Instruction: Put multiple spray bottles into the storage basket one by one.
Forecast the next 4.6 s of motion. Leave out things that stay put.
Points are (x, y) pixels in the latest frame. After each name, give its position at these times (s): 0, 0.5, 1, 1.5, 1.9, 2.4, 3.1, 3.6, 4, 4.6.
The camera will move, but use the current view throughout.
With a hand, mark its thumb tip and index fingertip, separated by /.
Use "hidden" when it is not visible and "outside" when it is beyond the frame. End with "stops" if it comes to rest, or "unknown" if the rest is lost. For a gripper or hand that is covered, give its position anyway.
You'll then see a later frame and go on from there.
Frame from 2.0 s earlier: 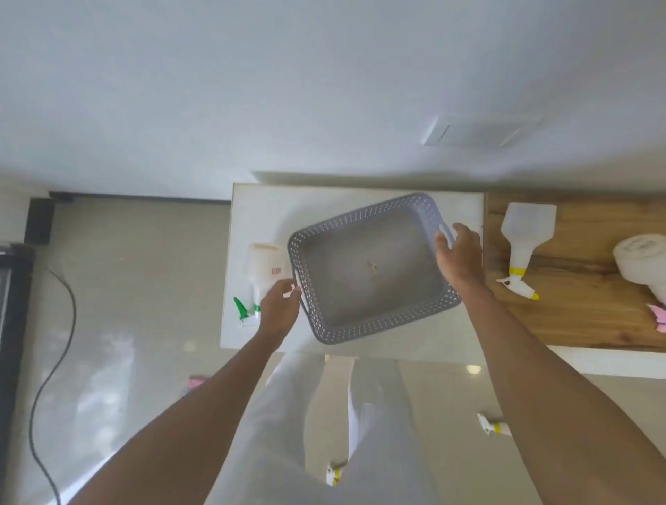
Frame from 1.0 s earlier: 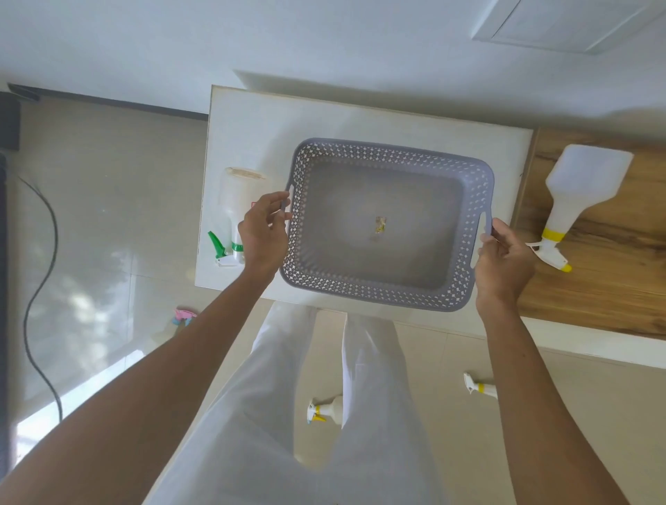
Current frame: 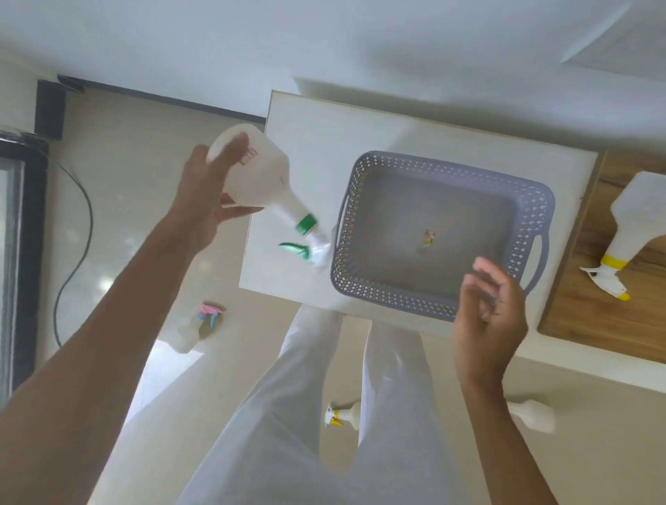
spray bottle with green trigger: (265, 182) (393, 216) (408, 200) (386, 196) (390, 197) stops
spray bottle with yellow nozzle: (640, 219) (640, 219) (640, 219) (640, 219) (640, 219) (640, 219) outside (440, 283) (373, 262) (370, 262)
left hand: (246, 138)/(244, 148) (384, 279)/(344, 212) (411, 233)/(373, 193) (383, 218)/(364, 182) (364, 221)/(353, 178) outside (659, 227)/outside (457, 326)/(433, 259) (368, 282)/(351, 249) (350, 279)/(348, 246)
right hand: (476, 280)/(481, 264) (469, 204)/(439, 195) (406, 204)/(423, 188) (382, 199)/(400, 187) (383, 208)/(416, 187) (576, 296)/(603, 292) outside (471, 282)/(484, 264) (369, 270)/(382, 260) (361, 280)/(378, 258)

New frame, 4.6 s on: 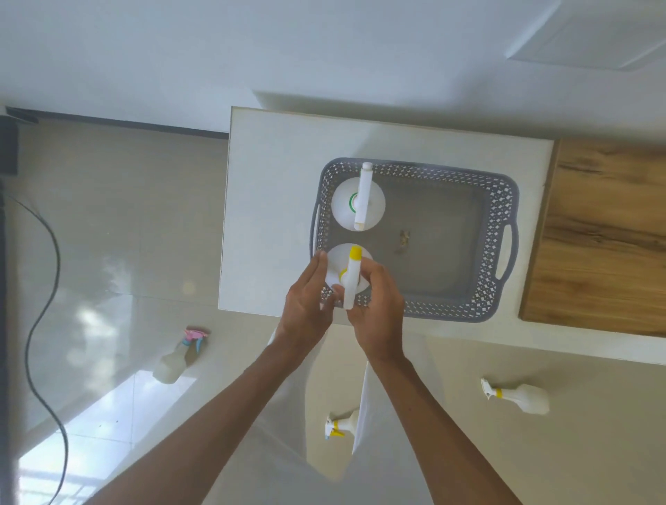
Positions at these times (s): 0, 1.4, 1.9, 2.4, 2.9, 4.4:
spray bottle with blue head and pink trigger: hidden outside outside (489, 206) (430, 215) (429, 200)
left hand: (329, 288)/(324, 255) outside outside/(660, 222) (501, 246)/(462, 187) (423, 242)/(400, 201) (432, 278)/(420, 247)
right hand: (340, 288)/(355, 264) outside outside (527, 199)/(544, 182) (426, 220)/(447, 204) (447, 244)/(473, 216)

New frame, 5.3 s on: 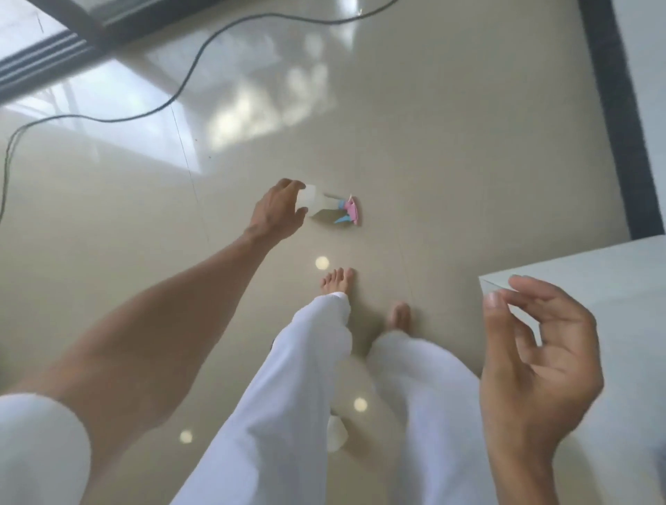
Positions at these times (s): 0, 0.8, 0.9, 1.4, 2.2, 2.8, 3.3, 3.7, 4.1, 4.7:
spray bottle with pink head and blue trigger: (315, 201) (337, 204) (364, 208) (554, 406) outside outside outside stops
left hand: (303, 209)/(300, 187) (344, 215)/(328, 197) (364, 212)/(355, 206) (563, 334)/(548, 369) outside outside outside outside (348, 474)/(347, 503) (340, 426)/(331, 448)
right hand: (488, 297)/(514, 287) (442, 222)/(449, 210) (448, 244)/(455, 232) outside outside outside outside outside outside outside

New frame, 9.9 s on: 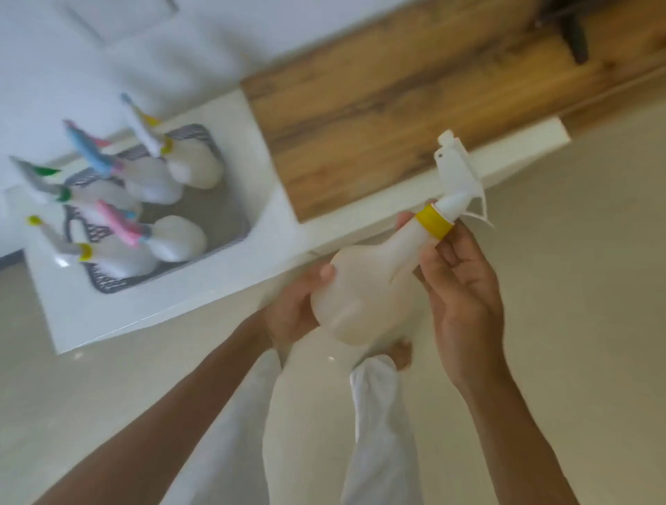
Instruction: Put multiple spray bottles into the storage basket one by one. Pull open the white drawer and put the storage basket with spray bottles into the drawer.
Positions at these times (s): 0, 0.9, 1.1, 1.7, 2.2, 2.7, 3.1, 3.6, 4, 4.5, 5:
spray bottle with white head and yellow collar: (375, 281) (185, 201) (197, 200) (212, 209) (217, 214) stops
white drawer: hidden hidden hidden hidden hidden hidden hidden (192, 303) (198, 308) (208, 313) (211, 330)
left hand: (345, 268)/(373, 267) (197, 227)/(153, 202) (207, 223)/(168, 200) (215, 228)/(188, 208) (158, 300)/(141, 281) (82, 354)/(68, 342) (81, 359)/(76, 346) (83, 361)/(73, 345) (90, 366)/(63, 365) (187, 372)/(163, 340) (199, 404)/(173, 375)
right hand: (424, 244)/(421, 209) (156, 199)/(169, 180) (173, 201)/(182, 182) (187, 213)/(191, 192) (205, 224)/(213, 192) (204, 304)/(207, 282) (186, 319)/(194, 286) (190, 333)/(193, 288) (200, 343)/(194, 301) (209, 368)/(206, 324) (204, 407)/(213, 358)

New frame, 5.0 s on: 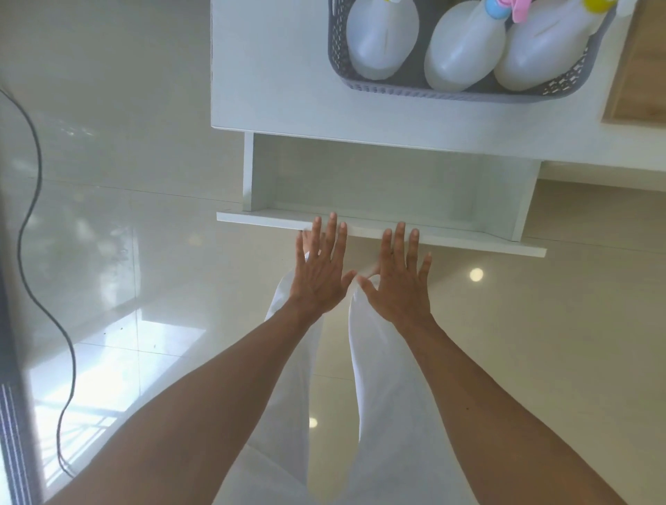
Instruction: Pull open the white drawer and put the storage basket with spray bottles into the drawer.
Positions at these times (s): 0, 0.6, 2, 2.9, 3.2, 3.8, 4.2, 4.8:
gray storage basket: (468, 31) (468, 31) (468, 31) outside outside (432, 95) (372, 226) (375, 230)
spray bottle with green trigger: outside outside outside outside outside (355, 40) (305, 182) (327, 203)
spray bottle with yellow nozzle: (383, 33) (383, 33) (383, 33) (383, 33) (380, 30) (340, 141) (295, 264) (322, 260)
spray bottle with blue head and pink trigger: outside outside outside outside outside (444, 41) (383, 186) (382, 205)
spray bottle with pink head and blue trigger: (466, 44) (466, 44) (466, 44) (466, 44) (467, 44) (429, 156) (371, 279) (374, 269)
spray bottle with yellow trigger and blue nozzle: outside outside outside outside outside (519, 49) (447, 197) (430, 210)
spray bottle with white head and yellow collar: (546, 44) (546, 44) (546, 44) (546, 44) (547, 39) (509, 152) (438, 280) (422, 270)
white drawer: (385, 195) (382, 223) (385, 239) stops
left hand: (357, 269)/(339, 224) (353, 331)/(334, 284) (333, 215)/(328, 207) outside outside (290, 86)/(304, 87) (251, 220)/(262, 215) (286, 235)/(298, 233)
right hand: (360, 274)/(392, 230) (350, 333)/(382, 292) (442, 252)/(441, 250) outside outside (574, 100)/(568, 99) (493, 249)/(484, 232) (460, 252)/(447, 246)

